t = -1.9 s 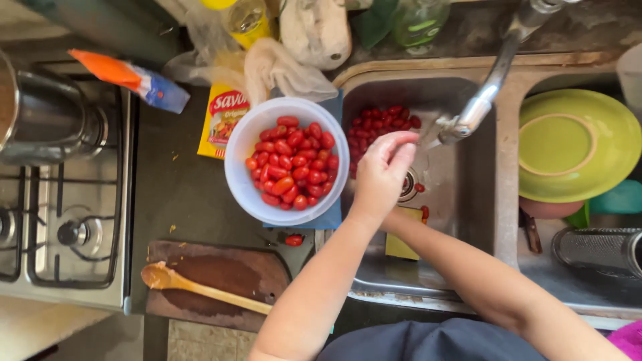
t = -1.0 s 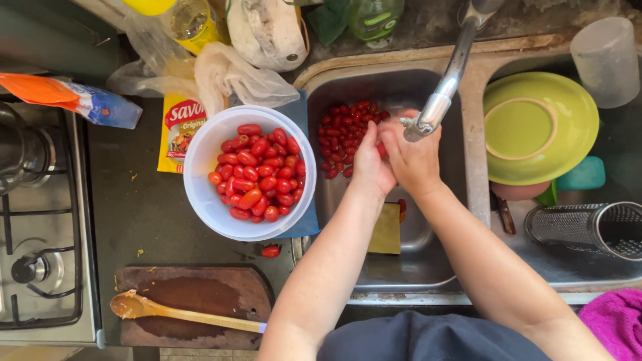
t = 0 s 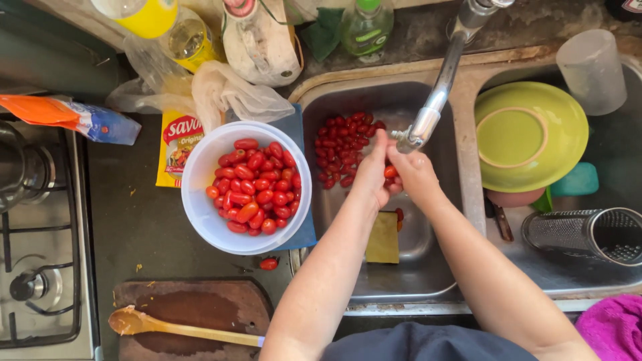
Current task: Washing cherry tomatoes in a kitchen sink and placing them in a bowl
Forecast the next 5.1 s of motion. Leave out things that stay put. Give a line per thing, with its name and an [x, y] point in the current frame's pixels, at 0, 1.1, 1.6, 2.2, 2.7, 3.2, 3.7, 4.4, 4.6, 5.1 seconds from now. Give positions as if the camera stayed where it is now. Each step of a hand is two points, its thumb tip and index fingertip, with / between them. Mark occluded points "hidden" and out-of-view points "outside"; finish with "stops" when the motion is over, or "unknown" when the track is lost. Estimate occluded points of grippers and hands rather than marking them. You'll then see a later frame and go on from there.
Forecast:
single oblong cherry tomato: hidden [384, 165] [399, 155] [394, 154] [396, 155] [395, 156] [399, 173] [276, 281] stops
handful of cherry tomatoes: [390, 173] [381, 178] [379, 188] [380, 188] [382, 190] [383, 190] hidden hidden hidden [359, 240]
left hand: [384, 132]/[399, 149] [380, 138]/[399, 148] [390, 150]/[393, 161] [388, 148]/[389, 160] [389, 152]/[391, 160] [390, 151]/[391, 161] [401, 220]/[398, 223] [393, 249]/[390, 255] [400, 243]/[395, 253] [338, 207]/[387, 217]
right hand: [393, 147]/[392, 160] [388, 170]/[385, 156] [396, 162]/[396, 154] [392, 154]/[390, 157] [391, 161]/[390, 153] [391, 159]/[388, 153] [394, 178]/[397, 171] [288, 279]/[279, 266] [347, 205]/[336, 210] [414, 116]/[407, 134]

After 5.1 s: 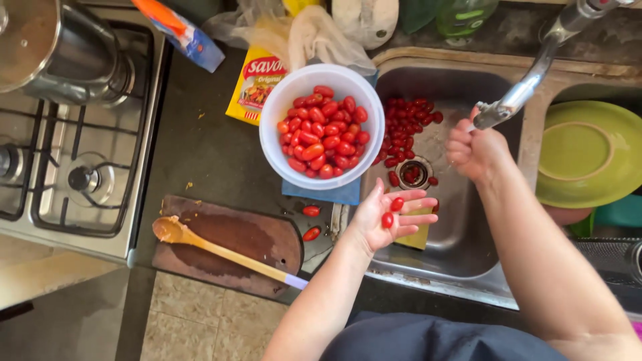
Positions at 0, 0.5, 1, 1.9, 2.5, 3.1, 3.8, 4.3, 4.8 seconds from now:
handful of cherry tomatoes: [392, 212] [399, 198] [416, 179] [447, 145] [460, 146] [459, 148] hidden hidden hidden
left hand: [379, 177]/[425, 194] [393, 174]/[408, 184] [412, 240]/[406, 240] [436, 147]/[438, 139] [452, 141]/[457, 133] [461, 153]/[461, 136] [431, 226]/[427, 222] [442, 189]/[434, 183] [466, 150]/[469, 138]
right hand: [475, 107]/[464, 122] [411, 172]/[401, 166] [384, 164]/[373, 136] [436, 154]/[448, 141] [449, 151]/[459, 143] [455, 150]/[463, 139] [460, 129]/[456, 128] [451, 119]/[448, 126] [490, 133]/[481, 142]

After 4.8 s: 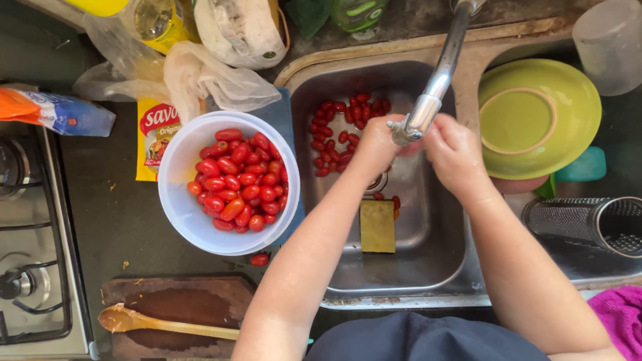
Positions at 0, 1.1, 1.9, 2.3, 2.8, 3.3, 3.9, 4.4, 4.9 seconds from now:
handful of cherry tomatoes: hidden [377, 145] [386, 165] [385, 159] [384, 150] hidden hidden hidden hidden
left hand: [412, 142]/[411, 128] [367, 142]/[375, 153] [378, 120]/[388, 140] [351, 125]/[377, 125] [387, 132]/[394, 121] [389, 195]/[393, 194] [365, 237]/[370, 236] [278, 170]/[266, 141] [375, 125]/[382, 116]
right hand: [426, 126]/[420, 137] [377, 130]/[371, 128] [381, 124]/[386, 141] [369, 150]/[355, 135] [408, 128]/[403, 113] [401, 139]/[402, 138] [358, 157]/[354, 150] [361, 145]/[366, 144] [381, 128]/[376, 133]

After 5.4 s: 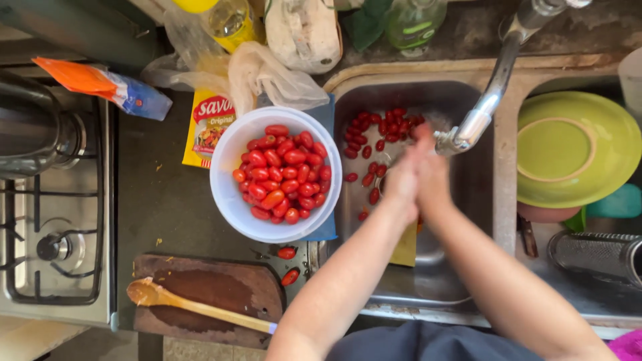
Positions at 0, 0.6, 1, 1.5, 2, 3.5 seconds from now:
handful of cherry tomatoes: hidden [413, 169] [415, 181] [402, 197] [432, 166] [409, 165]
left hand: [414, 146]/[419, 147] [408, 143]/[419, 150] [412, 129]/[428, 175] [393, 168]/[410, 195] [446, 133]/[442, 148] [393, 153]/[399, 158]
right hand: [423, 132]/[417, 129] [420, 136]/[413, 128] [410, 149]/[406, 151] [405, 141]/[401, 155] [470, 135]/[461, 140] [430, 128]/[413, 158]

